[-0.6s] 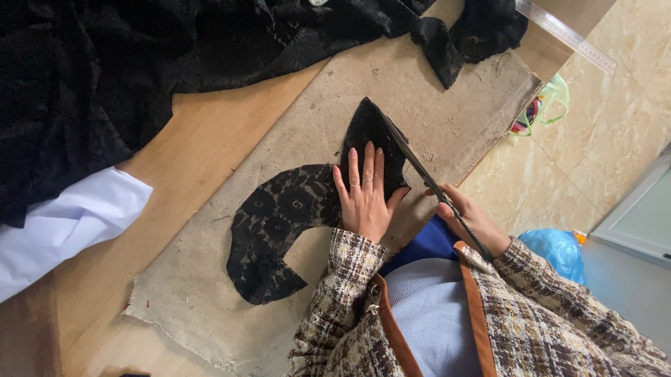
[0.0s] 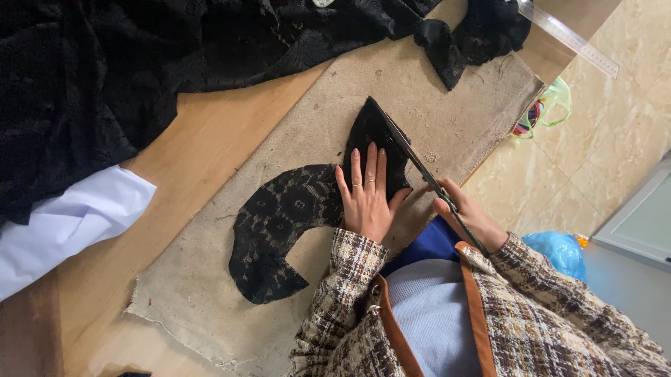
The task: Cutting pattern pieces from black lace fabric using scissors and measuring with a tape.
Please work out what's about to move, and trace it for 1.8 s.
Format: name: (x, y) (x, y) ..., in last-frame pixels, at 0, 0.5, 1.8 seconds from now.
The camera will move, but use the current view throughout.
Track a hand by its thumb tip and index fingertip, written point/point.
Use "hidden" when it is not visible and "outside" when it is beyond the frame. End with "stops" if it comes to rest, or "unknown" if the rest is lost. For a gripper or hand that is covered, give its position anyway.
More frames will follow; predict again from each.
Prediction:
large black-handled tailor's scissors: (428, 178) (427, 178) (458, 97)
left hand: (412, 191)/(383, 150) (413, 190)/(383, 150) (363, 196)/(330, 180)
right hand: (429, 196)/(426, 181) (429, 193)/(423, 183) (468, 136)/(471, 90)

